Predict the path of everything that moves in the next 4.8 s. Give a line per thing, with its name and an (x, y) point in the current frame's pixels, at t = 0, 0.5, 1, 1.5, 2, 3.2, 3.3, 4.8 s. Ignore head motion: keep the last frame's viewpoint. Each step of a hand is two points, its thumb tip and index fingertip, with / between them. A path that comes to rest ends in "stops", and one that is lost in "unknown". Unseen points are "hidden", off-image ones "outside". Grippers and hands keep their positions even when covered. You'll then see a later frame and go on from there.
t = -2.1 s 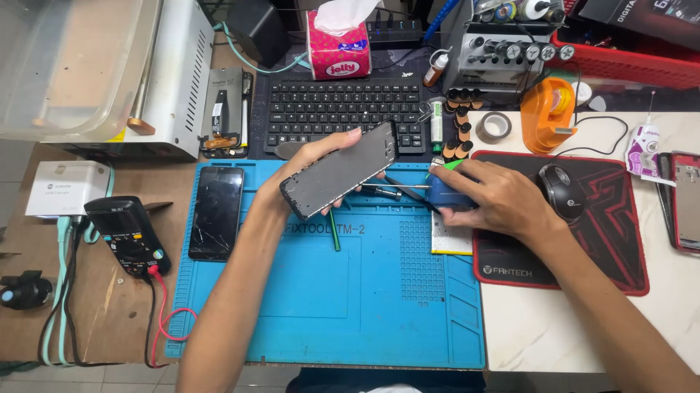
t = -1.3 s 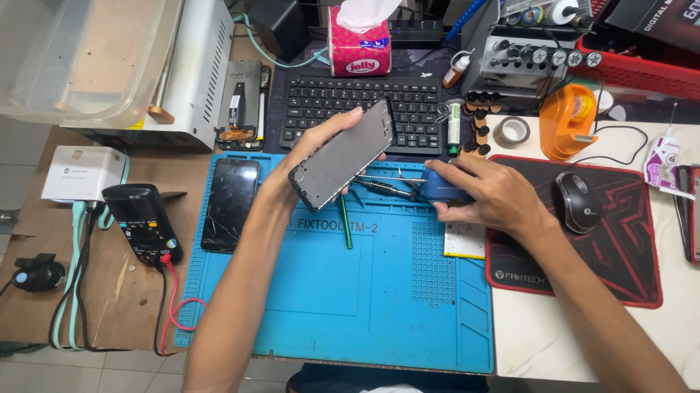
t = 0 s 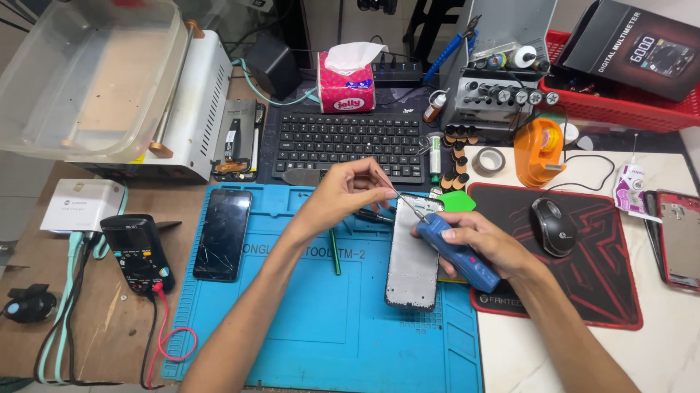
phone frame with gray metal plate: (415, 251) (421, 262) (435, 259) (437, 259) (438, 246) (423, 253) (423, 253) (327, 158)
blue rotary tool with thin metal rod: (456, 251) (461, 256) (474, 254) (477, 254) (483, 246) (464, 254) (463, 254) (457, 183)
left hand: (395, 197)/(394, 189) (384, 201)/(383, 194) (384, 206)/(376, 208) (382, 205)/(373, 209) (376, 191)/(373, 189) (378, 192)/(378, 192) (377, 191)/(377, 192) (304, 123)/(364, 148)
right hand: (443, 238)/(415, 229) (445, 248)/(420, 237) (463, 254)/(443, 244) (468, 257)/(447, 242) (473, 241)/(447, 228) (450, 249)/(430, 240) (449, 250)/(429, 241) (440, 203)/(440, 157)

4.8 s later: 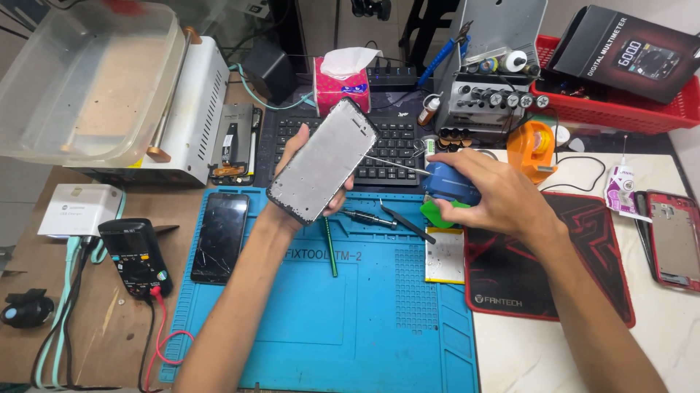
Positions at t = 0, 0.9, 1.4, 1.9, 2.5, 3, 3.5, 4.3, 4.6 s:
phone frame with gray metal plate: (323, 160) (334, 168) (343, 176) (344, 178) (356, 187) (383, 191) (388, 186) (393, 192) (393, 192)
left hand: (300, 127)/(359, 151) (318, 129)/(370, 155) (343, 144)/(368, 171) (350, 148)/(364, 176) (364, 162)/(370, 176) (383, 187)/(380, 163) (381, 196)/(376, 161) (393, 211)/(387, 171) (392, 212)/(386, 173)
right hand: (434, 204)/(433, 160) (443, 202)/(443, 160) (444, 195)/(444, 157) (438, 201)/(439, 162) (435, 201)/(439, 163) (431, 204)/(440, 164) (428, 207)/(436, 167) stops

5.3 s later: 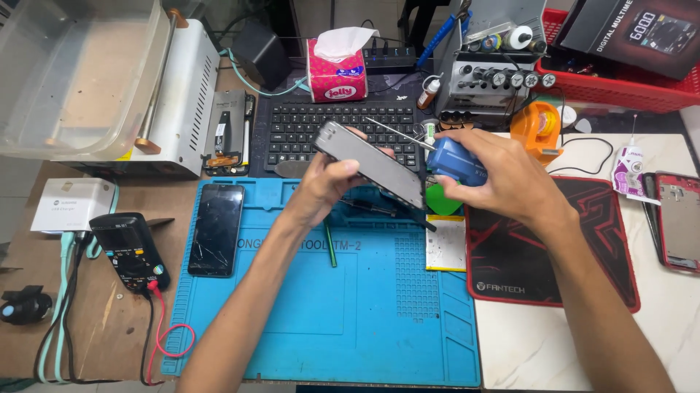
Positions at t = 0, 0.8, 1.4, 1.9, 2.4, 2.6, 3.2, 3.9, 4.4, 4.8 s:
phone frame with gray metal plate: (370, 165) (370, 163) (374, 166) (368, 161) (363, 157) stops
left hand: (358, 165)/(371, 135) (371, 173)/(369, 128) (377, 179)/(373, 135) (370, 173)/(370, 128) (363, 171)/(362, 124) (357, 165)/(357, 119) (359, 166)/(361, 123) stops
right hand: (435, 181)/(440, 136) (423, 188)/(433, 143) stops

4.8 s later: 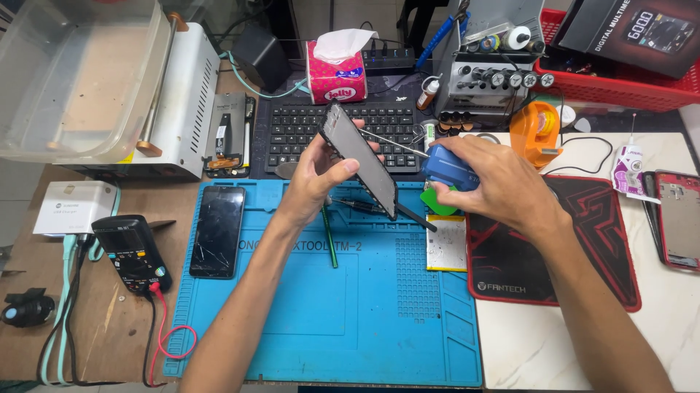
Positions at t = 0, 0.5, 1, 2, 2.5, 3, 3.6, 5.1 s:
phone frame with gray metal plate: (360, 159) (357, 158) (359, 161) (328, 162) (327, 162) (328, 163) (405, 204) (450, 239)
blue rotary tool with thin metal rod: (452, 169) (451, 168) (450, 169) (449, 176) (451, 172) (450, 176) (458, 194) (484, 212)
left hand: (359, 166)/(364, 119) (356, 165)/(360, 118) (357, 167)/(363, 120) (319, 128)/(361, 148) (313, 128)/(362, 145) (322, 131)/(362, 145) (387, 171)/(386, 156) (376, 188)/(370, 193)
right hand: (426, 188)/(436, 142) (426, 189)/(436, 143) (427, 188)/(435, 142) (428, 195)/(433, 153) (430, 194)/(438, 149) (430, 196)/(436, 154) (434, 179)/(417, 175) (462, 220)/(447, 191)

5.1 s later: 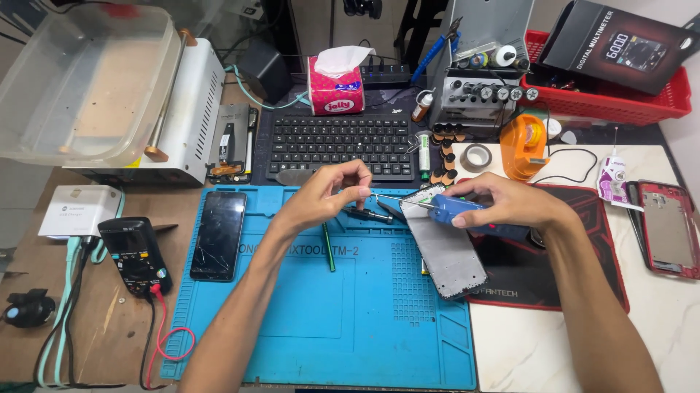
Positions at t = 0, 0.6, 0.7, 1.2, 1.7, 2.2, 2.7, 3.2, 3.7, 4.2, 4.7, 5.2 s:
phone frame with gray metal plate: (444, 242) (443, 229) (447, 228) (440, 215) (371, 170) (325, 140) (320, 139) stops
blue rotary tool with thin metal rod: (476, 216) (472, 200) (477, 200) (477, 188) (436, 171) (429, 166) (423, 175) (421, 180) (425, 176) stops
left hand: (373, 190)/(367, 195) (358, 183)/(347, 190) (346, 178)/(342, 185) (373, 196)/(363, 202) (343, 144)/(396, 170) (305, 132)/(332, 113) (299, 133)/(322, 113) (298, 132)/(321, 113) (303, 135)/(328, 116) (304, 130)/(323, 108) (305, 131)/(324, 108) (297, 133)/(323, 112)
right hand: (455, 223)/(441, 197) (453, 210)/(436, 188) (457, 208)/(442, 188) (458, 191)/(442, 172) (420, 171)/(410, 147) (415, 182)/(416, 146) (408, 194)/(410, 158) (404, 199)/(407, 163) (408, 196)/(411, 160) stops

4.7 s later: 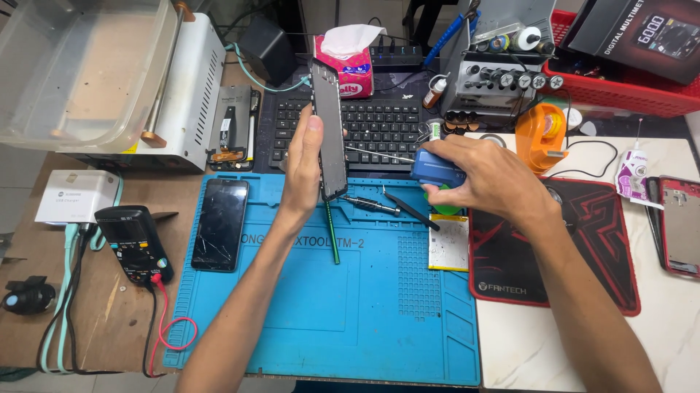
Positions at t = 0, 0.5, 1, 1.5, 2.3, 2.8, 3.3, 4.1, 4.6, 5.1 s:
phone frame with gray metal plate: (329, 130) (326, 129) (327, 129) (324, 129) (326, 128) (326, 128) (321, 126) (325, 124) (337, 130) (382, 157)
left hand: (311, 121)/(331, 95) (302, 122)/(330, 99) (301, 123)/(329, 99) (297, 120)/(338, 108) (301, 115)/(347, 122) (300, 115)/(345, 121) (290, 114)/(339, 118) (299, 112)/(341, 114) (321, 122)/(346, 105) (363, 135)/(377, 129)
right hand: (419, 191)/(425, 152) (421, 193)/(426, 154) (423, 192)/(427, 152) (424, 195)/(425, 154) (424, 196)/(425, 156) (425, 198)/(424, 158) (421, 207)/(421, 166) (425, 191)/(428, 148) (428, 185)/(433, 145) (432, 167)/(409, 152)

